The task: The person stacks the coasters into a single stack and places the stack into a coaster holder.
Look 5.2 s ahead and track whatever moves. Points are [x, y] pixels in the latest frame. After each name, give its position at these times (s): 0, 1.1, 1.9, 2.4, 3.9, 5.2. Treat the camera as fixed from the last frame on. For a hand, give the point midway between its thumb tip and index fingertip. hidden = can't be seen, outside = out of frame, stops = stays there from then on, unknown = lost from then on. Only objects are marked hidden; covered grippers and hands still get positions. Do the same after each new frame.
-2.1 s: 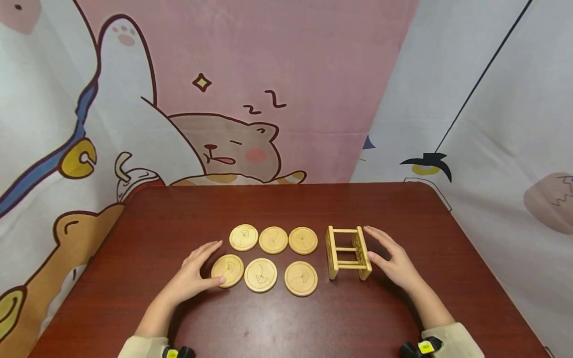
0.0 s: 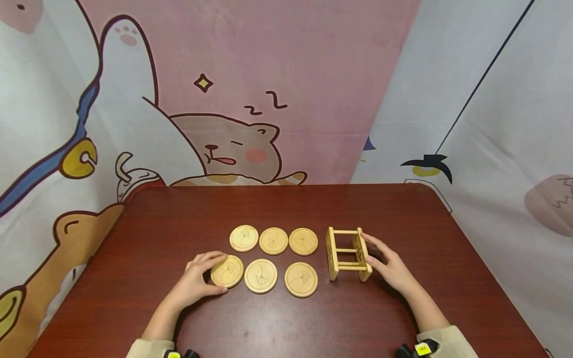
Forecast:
round wooden coaster: [227, 271] [238, 272] [250, 273] [251, 272] [261, 275] [261, 275]
left hand: [233, 275] [244, 275] [256, 277] [257, 276] [266, 278] [243, 237]

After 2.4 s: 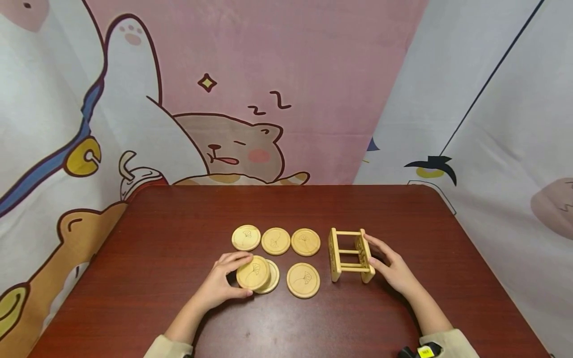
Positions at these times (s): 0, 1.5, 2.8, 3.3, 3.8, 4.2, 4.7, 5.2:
left hand: [259, 276] [268, 279] [246, 237] [249, 237] [251, 240] [251, 240] [249, 240] [247, 239]

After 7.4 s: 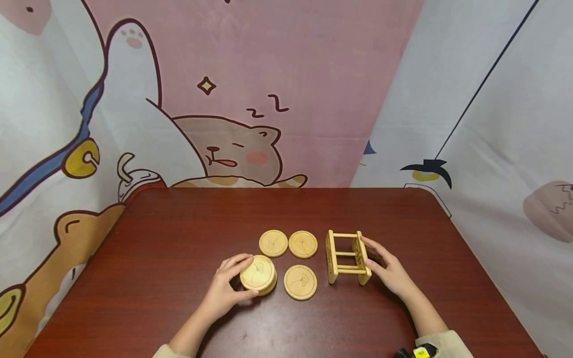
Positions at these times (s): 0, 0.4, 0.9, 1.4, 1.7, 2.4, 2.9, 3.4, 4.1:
left hand: [262, 276] [263, 278] [263, 279] [263, 280] [265, 280] [280, 275] [296, 278] [307, 282] [311, 285]

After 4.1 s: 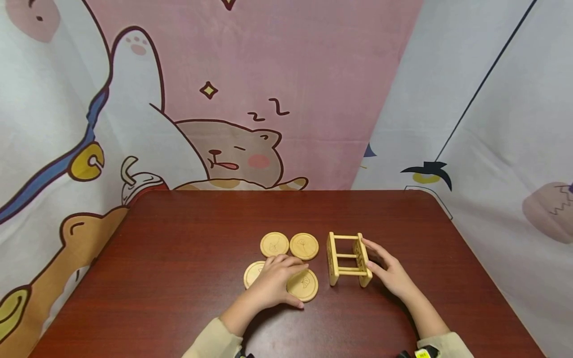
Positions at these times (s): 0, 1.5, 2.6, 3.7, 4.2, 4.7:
round wooden coaster: [302, 284] [304, 284] [297, 278] [268, 276] [261, 275] [259, 276]
left hand: [312, 287] [314, 288] [306, 281] [278, 279] [271, 279] [268, 280]

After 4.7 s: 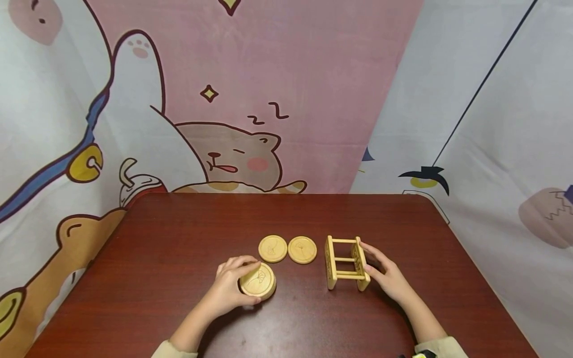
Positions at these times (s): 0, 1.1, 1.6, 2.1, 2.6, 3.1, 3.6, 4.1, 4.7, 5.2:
left hand: [266, 284] [266, 273] [265, 250] [268, 243] [274, 246] [277, 248] [279, 250] [279, 249] [279, 248] [275, 242]

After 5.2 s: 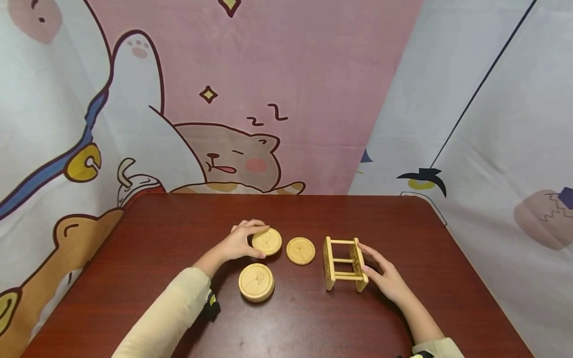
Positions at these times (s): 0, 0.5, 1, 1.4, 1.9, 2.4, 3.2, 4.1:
round wooden coaster: [267, 242] [264, 234] [261, 238] [261, 246] [259, 258] [257, 267] [255, 275] [255, 278]
left hand: [273, 242] [271, 235] [268, 240] [268, 248] [265, 261] [264, 270] [261, 278] [261, 283]

